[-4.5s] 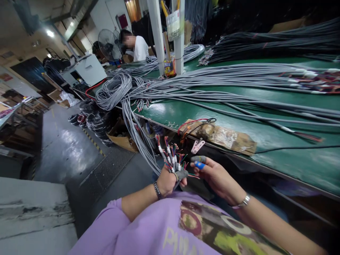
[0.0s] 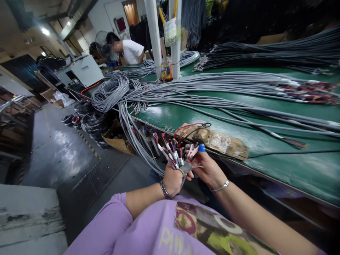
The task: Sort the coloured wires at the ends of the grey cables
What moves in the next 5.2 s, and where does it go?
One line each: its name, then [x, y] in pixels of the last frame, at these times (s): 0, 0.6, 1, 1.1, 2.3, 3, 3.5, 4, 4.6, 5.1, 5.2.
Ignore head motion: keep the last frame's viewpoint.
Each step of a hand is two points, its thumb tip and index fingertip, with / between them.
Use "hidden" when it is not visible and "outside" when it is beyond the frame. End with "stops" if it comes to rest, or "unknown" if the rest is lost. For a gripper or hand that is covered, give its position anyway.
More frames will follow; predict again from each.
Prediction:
bundle of grey cables with coloured wire ends: [175, 157] [169, 156] [170, 155] [170, 155] [174, 161] [167, 160] [170, 162] [167, 160] [172, 155] stops
left hand: [193, 161]/[191, 172] [187, 159]/[186, 167] [189, 158]/[188, 167] [189, 158]/[188, 168] [193, 167]/[189, 175] [184, 163]/[183, 173] [188, 167]/[187, 176] [185, 163]/[185, 174] [192, 160]/[189, 168] [193, 162]/[190, 170] [192, 163]/[189, 170]

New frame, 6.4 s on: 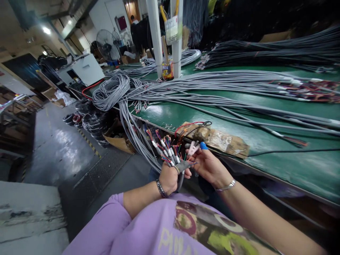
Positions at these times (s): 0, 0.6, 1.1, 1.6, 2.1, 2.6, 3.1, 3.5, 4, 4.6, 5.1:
bundle of grey cables with coloured wire ends: [170, 155] [171, 151] [171, 154] [177, 161] [171, 159] [169, 158] [166, 156] [171, 154] [175, 152] [175, 155] [172, 153]
left hand: [189, 159]/[187, 167] [190, 155]/[188, 160] [189, 158]/[187, 164] [197, 171]/[192, 179] [190, 163]/[187, 171] [187, 163]/[186, 170] [183, 158]/[182, 166] [190, 158]/[188, 165] [195, 158]/[192, 164] [194, 163]/[191, 171] [191, 157]/[190, 166]
right hand: [199, 142]/[192, 148] [201, 143]/[187, 151] [202, 144]/[192, 150] [187, 165]/[189, 168] [191, 165]/[194, 169] [185, 162]/[190, 168] [196, 156]/[195, 163] [197, 142]/[191, 150] [198, 140]/[185, 149] [203, 140]/[192, 150] [200, 145]/[195, 152]

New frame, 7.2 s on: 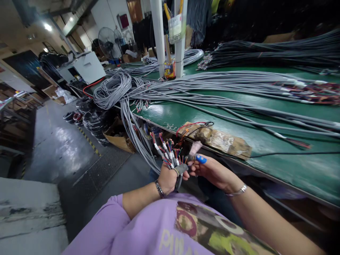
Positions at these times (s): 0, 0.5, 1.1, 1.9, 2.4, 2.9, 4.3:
bundle of grey cables with coloured wire ends: [170, 157] [175, 160] [171, 159] [168, 155] [172, 150] [174, 150] [171, 155]
left hand: [188, 162]/[186, 173] [193, 169]/[189, 175] [190, 165]/[187, 174] [187, 161]/[186, 167] [192, 158]/[189, 162] [193, 158]/[190, 163] [190, 159]/[190, 166]
right hand: [196, 158]/[191, 160] [190, 164]/[189, 167] [192, 160]/[193, 165] [200, 149]/[195, 156] [201, 143]/[189, 151] unknown

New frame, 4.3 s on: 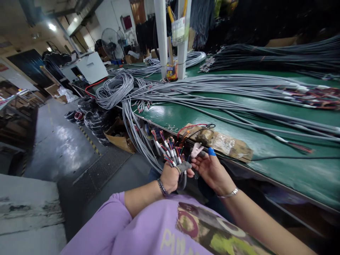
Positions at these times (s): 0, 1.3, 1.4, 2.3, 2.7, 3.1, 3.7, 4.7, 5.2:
bundle of grey cables with coloured wire ends: [172, 156] [179, 164] [175, 162] [175, 161] [174, 161] [172, 161] [173, 161] [180, 152] [180, 153]
left hand: [191, 161]/[191, 167] [199, 176]/[190, 186] [196, 173]/[192, 180] [194, 171]/[189, 177] [193, 169]/[189, 178] [190, 167]/[188, 176] [192, 168]/[189, 178] [196, 163]/[192, 166] [198, 166]/[193, 169]
right hand: [209, 147]/[197, 153] [192, 171]/[194, 172] [193, 171]/[193, 174] [190, 167]/[192, 170] [190, 165]/[192, 172] [190, 166]/[194, 172] [189, 165]/[192, 172] [202, 145]/[194, 154] [204, 144]/[193, 151]

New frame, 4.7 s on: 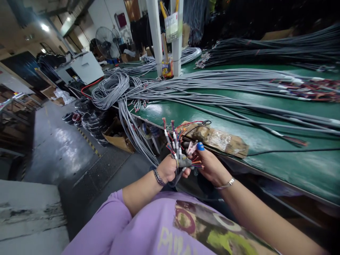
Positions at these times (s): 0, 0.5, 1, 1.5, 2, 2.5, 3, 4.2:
bundle of grey cables with coloured wire ends: [176, 150] [176, 152] [170, 154] [172, 152] [168, 155] [169, 151] stops
left hand: [192, 161]/[188, 165] [194, 164]/[190, 167] [189, 161]/[186, 168] [192, 159]/[188, 166] [188, 163]/[184, 170] [189, 158]/[185, 164] stops

